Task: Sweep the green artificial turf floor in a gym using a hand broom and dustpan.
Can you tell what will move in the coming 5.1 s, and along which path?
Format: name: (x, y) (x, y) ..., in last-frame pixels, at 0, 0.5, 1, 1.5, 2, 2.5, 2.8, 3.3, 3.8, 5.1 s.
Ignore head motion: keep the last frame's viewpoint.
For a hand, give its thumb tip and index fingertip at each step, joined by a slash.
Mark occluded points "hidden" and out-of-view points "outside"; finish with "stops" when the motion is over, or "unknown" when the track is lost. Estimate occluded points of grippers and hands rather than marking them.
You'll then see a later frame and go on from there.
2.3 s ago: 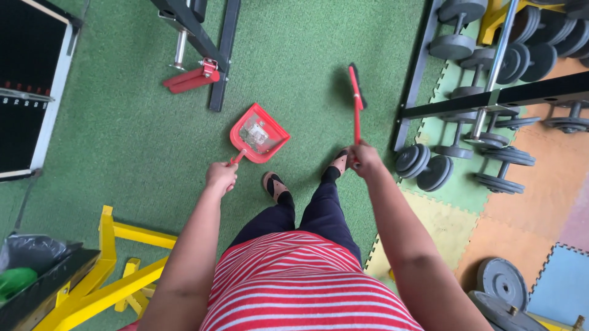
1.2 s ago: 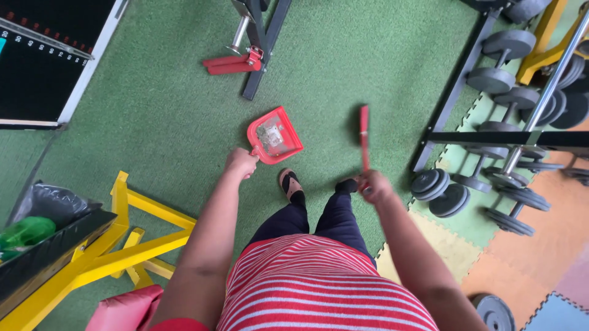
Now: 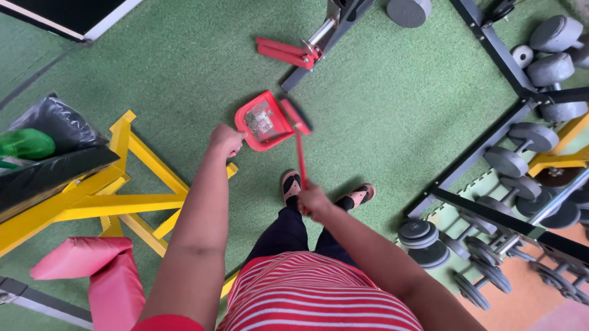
red long-handled dustpan: (263, 121) (259, 121) (255, 124) (259, 125) (258, 126) (256, 128) (250, 127) (235, 141) (241, 151) (245, 174)
red broom with black bristles: (298, 133) (370, 121) (283, 143) (386, 122) (295, 147) (375, 131) (312, 144) (247, 121) (207, 61) (214, 78)
left hand: (247, 134)/(240, 144) (245, 142)/(244, 151) (244, 142)/(243, 149) (243, 143)/(242, 151) (242, 146)/(243, 152) (243, 146)/(241, 155) (240, 151)/(240, 162) (235, 209)/(234, 202) (271, 214)/(264, 210) (279, 197)/(286, 200)
right hand: (301, 194)/(300, 182) (396, 169)/(391, 161) (308, 202)/(310, 185) (399, 164)/(398, 161) (318, 204)/(321, 192) (375, 174)/(379, 172) (323, 191)/(325, 186) (321, 182)/(319, 158) (262, 72)/(253, 64) (276, 91)/(271, 85)

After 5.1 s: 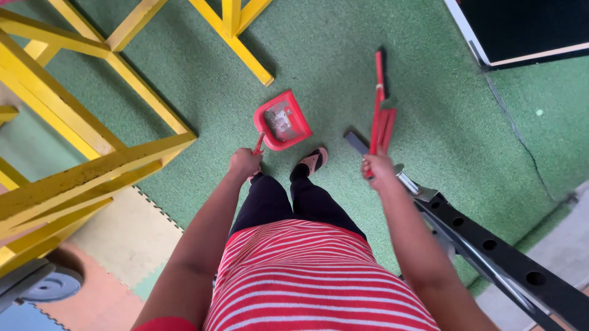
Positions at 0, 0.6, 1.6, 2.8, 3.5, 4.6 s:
red long-handled dustpan: (282, 121) (270, 122) (258, 126) (236, 151) (170, 215) (146, 230)
red broom with black bristles: (379, 95) (316, 123) (308, 128) (308, 127) (241, 183) (282, 177)
left hand: (259, 158)/(256, 164) (252, 164)/(249, 168) (244, 151)/(242, 160) (204, 202)/(206, 204) (151, 246)/(151, 253) (130, 267)/(130, 266)
right hand: (365, 157)/(369, 149) (367, 178)/(363, 160) (375, 184)/(369, 164) (367, 183)/(368, 164) (250, 227)/(254, 219) (286, 203)/(289, 204)

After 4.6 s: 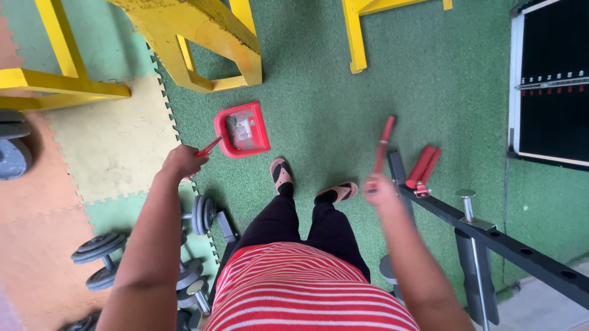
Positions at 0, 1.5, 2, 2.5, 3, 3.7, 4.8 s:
red long-handled dustpan: (241, 131) (230, 132) (236, 130) (295, 87) (305, 64) (307, 62) (296, 80)
red broom with black bristles: (383, 148) (272, 152) (287, 132) (332, 8) outside outside outside
left hand: (207, 159)/(200, 160) (208, 162)/(201, 171) (214, 169)/(207, 179) (284, 142)/(285, 152) (319, 117)/(313, 123) (318, 113)/(319, 120) (299, 133)/(304, 140)
right hand: (371, 174)/(375, 176) (304, 181)/(307, 183) (353, 184)/(345, 166) (388, 56)/(381, 38) (370, 25)/(360, 21) outside outside

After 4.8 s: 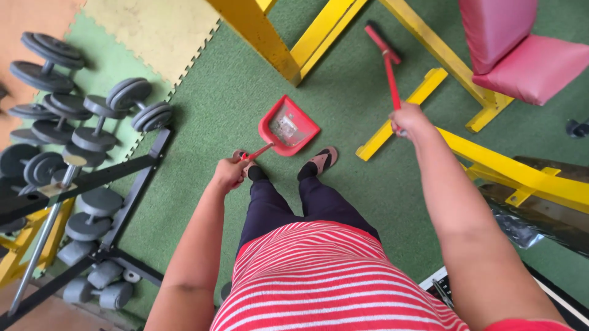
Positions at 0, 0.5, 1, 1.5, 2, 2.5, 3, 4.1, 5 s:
red long-handled dustpan: (288, 127) (283, 125) (280, 126) (280, 127) (291, 126) (302, 128) (293, 141) (351, 204) (354, 206)
red broom with black bristles: (388, 64) (314, 136) (363, 89) (318, 129) (349, 119) (400, 102) (309, 163) (422, 287) (411, 286)
left hand: (248, 161)/(248, 168) (252, 158)/(251, 164) (250, 164)/(250, 165) (253, 163)/(252, 167) (254, 162)/(251, 166) (274, 154)/(266, 162) (272, 164)/(271, 172) (318, 206)/(308, 207) (322, 203)/(310, 202)
right hand: (389, 116)/(388, 113) (340, 203)/(342, 178) (406, 149)/(406, 128) (341, 199)/(345, 175) (404, 190)/(400, 163) (382, 160)/(382, 147) (300, 232)/(311, 211) (380, 295)/(383, 293) (366, 308)/(370, 301)

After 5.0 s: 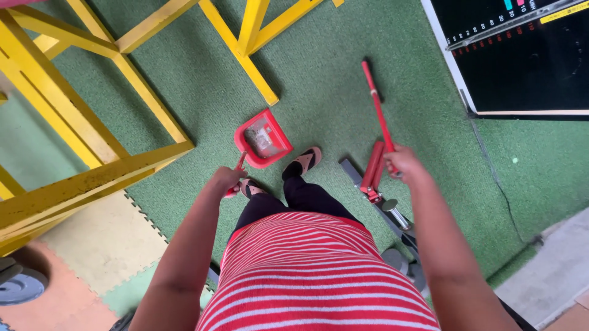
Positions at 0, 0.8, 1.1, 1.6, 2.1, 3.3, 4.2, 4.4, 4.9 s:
red long-handled dustpan: (262, 140) (287, 127) (313, 113) (322, 99) (313, 86) (331, 74) (324, 77) (321, 83) (308, 94)
red broom with black bristles: (375, 99) (362, 110) (382, 89) (364, 62) (355, 62) (364, 72) (358, 60) (329, 42) (314, 42)
left hand: (247, 172)/(241, 183) (267, 175)/(262, 183) (280, 154)/(276, 165) (296, 132)/(290, 144) (292, 120)/(290, 133) (347, 108)/(352, 115) (343, 115)/(348, 122) (338, 129)/(343, 133) (335, 133)/(338, 137)
right hand: (383, 158)/(381, 149) (377, 184)/(376, 167) (393, 163)/(397, 144) (374, 155)/(378, 134) (367, 140)/(374, 123) (439, 98)/(420, 85) (446, 82)/(422, 67) (415, 69)/(391, 53) (389, 74)/(368, 60)

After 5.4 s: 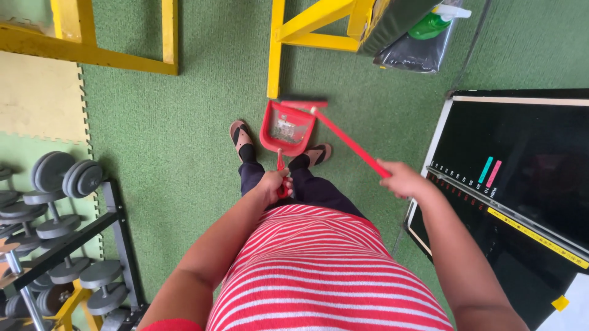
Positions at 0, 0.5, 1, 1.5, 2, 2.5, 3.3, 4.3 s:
red long-handled dustpan: (287, 129) (290, 129) (314, 137) (367, 112) (396, 94) (396, 86) (397, 97) (390, 105)
red broom with black bristles: (325, 120) (320, 132) (366, 139) (461, 130) (459, 142) (382, 121) (382, 129) (377, 129)
left hand: (288, 169)/(288, 174) (284, 178)/(285, 184) (286, 187)/(283, 189) (326, 145)/(322, 143) (361, 113)/(353, 111) (360, 104)/(355, 105) (364, 89)/(357, 88) (359, 88)/(353, 86)
right hand: (382, 183)/(376, 158) (347, 199)/(343, 174) (408, 219)/(406, 194) (444, 185)/(449, 173) (423, 183)/(424, 180) (353, 203)/(362, 188) (334, 168)/(348, 161) (331, 164)/(345, 159)

